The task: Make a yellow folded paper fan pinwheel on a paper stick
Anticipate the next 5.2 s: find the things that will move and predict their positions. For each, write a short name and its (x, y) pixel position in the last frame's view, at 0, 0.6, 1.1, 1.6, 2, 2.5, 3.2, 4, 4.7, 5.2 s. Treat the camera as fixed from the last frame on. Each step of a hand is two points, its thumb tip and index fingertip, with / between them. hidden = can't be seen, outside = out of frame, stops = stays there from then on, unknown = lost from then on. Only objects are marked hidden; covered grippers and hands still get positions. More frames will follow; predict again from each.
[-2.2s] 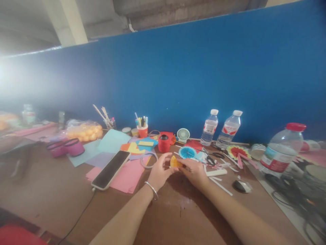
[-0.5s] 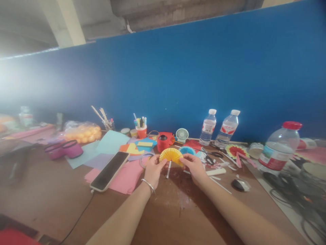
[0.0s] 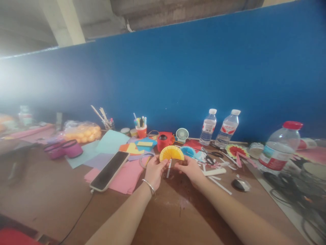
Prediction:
left hand: (167, 160)/(165, 156) (169, 160)/(166, 157) (169, 161)/(167, 157) (170, 162)/(168, 157) (172, 165)/(169, 158) (172, 164)/(171, 160) (171, 163)/(172, 160) (173, 167)/(171, 160) (172, 165)/(169, 158) (171, 165)/(169, 158)
right hand: (176, 166)/(175, 158) (179, 160)/(178, 158) (179, 160)/(179, 157) (177, 164)/(177, 157) (176, 165)/(175, 157) (176, 165)/(176, 158) (177, 165)/(176, 156) (177, 164)/(177, 156) (178, 164)/(176, 157) (181, 158)/(180, 162)

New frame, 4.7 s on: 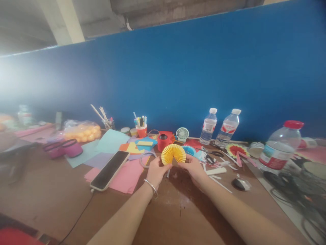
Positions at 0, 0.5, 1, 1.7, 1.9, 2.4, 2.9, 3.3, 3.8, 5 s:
yellow pleated paper fan: (173, 153) (171, 152) (171, 156) (191, 144) (189, 152) stops
pale yellow paper strip: (145, 144) (145, 144) (145, 144) (145, 144) (145, 144) (147, 144) (147, 139) (179, 176) (178, 178) (180, 180)
left hand: (172, 165)/(169, 158) (172, 165)/(169, 158) (175, 167)/(171, 160) (181, 179)/(182, 177) (182, 180)/(183, 180) (145, 147)/(149, 143) (147, 137)/(147, 138) (182, 169)/(181, 168) (174, 172)/(178, 171) (174, 174)/(173, 177)
right hand: (178, 164)/(177, 156) (181, 158)/(180, 161) (176, 166)/(174, 162) (194, 150)/(194, 152) (195, 152)/(198, 147) (184, 171)/(180, 171) (187, 167)/(183, 166) (185, 167)/(185, 165) (193, 168)/(190, 168) (187, 175)/(183, 178)

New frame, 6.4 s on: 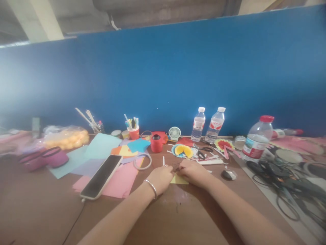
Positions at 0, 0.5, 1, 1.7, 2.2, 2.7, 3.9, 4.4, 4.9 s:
left hand: (169, 177)/(173, 178) (171, 176)/(172, 179) (167, 173)/(165, 176) (168, 172)/(170, 173) (167, 173)/(169, 176) (169, 176)/(168, 178) (170, 174)/(172, 176) (169, 174)/(171, 177) (168, 180)/(170, 182)
right hand: (181, 174)/(181, 177) (187, 174)/(186, 177) (186, 173)/(186, 174) (184, 173)/(183, 174) (183, 174)/(180, 178) (183, 178)/(181, 180) (182, 175)/(180, 176) (184, 175)/(180, 179) (184, 178)/(186, 182)

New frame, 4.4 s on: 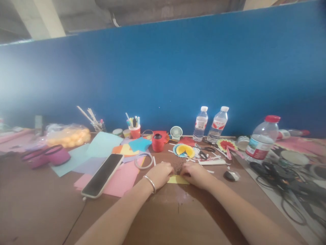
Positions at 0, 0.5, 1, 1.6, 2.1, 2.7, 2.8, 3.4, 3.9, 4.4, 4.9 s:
left hand: (170, 174)/(172, 176) (169, 179)/(171, 182) (169, 176)/(167, 178) (170, 175)/(173, 177) (168, 181)/(170, 183) (172, 177)/(170, 178) (172, 177)/(173, 177) (169, 183)/(170, 186) (166, 181)/(168, 185) (164, 183)/(167, 186) (169, 185)/(174, 184)
right hand: (185, 175)/(182, 179) (186, 178)/(187, 182) (185, 175)/(185, 177) (186, 176)/(183, 178) (187, 180)/(188, 183) (186, 177)/(184, 178) (187, 177)/(185, 179) (187, 182)/(186, 185) (188, 182)/(184, 184) (193, 181)/(195, 184) (179, 180)/(185, 179)

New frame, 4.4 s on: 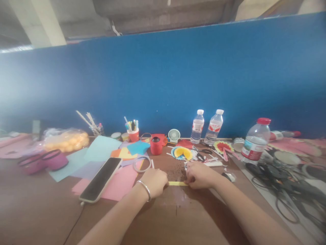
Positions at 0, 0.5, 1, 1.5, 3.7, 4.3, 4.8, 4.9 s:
white tape roll: (142, 164) (142, 164) (142, 164) (142, 164) (144, 163) (171, 160) stops
left hand: (162, 186)/(165, 189) (167, 187)/(172, 187) (170, 180)/(170, 182) (174, 182)/(175, 183) (144, 167)/(142, 169) (166, 170)/(168, 168) (170, 174)/(171, 173) (170, 174)/(171, 171)
right hand: (191, 183)/(193, 186) (178, 183)/(183, 182) (187, 183)/(184, 182) (186, 182)/(183, 183) (178, 176)/(172, 163) (180, 167)/(179, 159) (190, 154)/(187, 155) (202, 146)/(198, 145)

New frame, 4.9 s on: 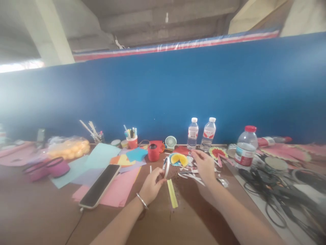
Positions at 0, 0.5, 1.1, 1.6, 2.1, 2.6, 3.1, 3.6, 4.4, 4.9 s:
white tape roll: (167, 167) (159, 165) (157, 167) (159, 168) (163, 180) (160, 173) (161, 171) (161, 174) (142, 174) (140, 173)
piece of white tape: hidden hidden hidden hidden (167, 167) (168, 168) (165, 171) (163, 175) (167, 156) (169, 161)
left hand: (165, 180)/(166, 177) (163, 176)/(164, 175) (161, 178)/(165, 175) (163, 177)/(166, 174) (157, 171)/(162, 180) (159, 175)/(161, 180) (159, 174)/(162, 178) (160, 176)/(161, 182) (152, 173)/(150, 176) (171, 189)/(169, 181)
right hand: (194, 153)/(192, 152) (178, 159)/(173, 156) (167, 170)/(168, 167) (170, 166)/(168, 167) (177, 153)/(177, 156) (178, 157)/(177, 149) (167, 173)/(162, 170) (164, 174)/(163, 177) (174, 158)/(173, 156) (173, 163)/(173, 160)

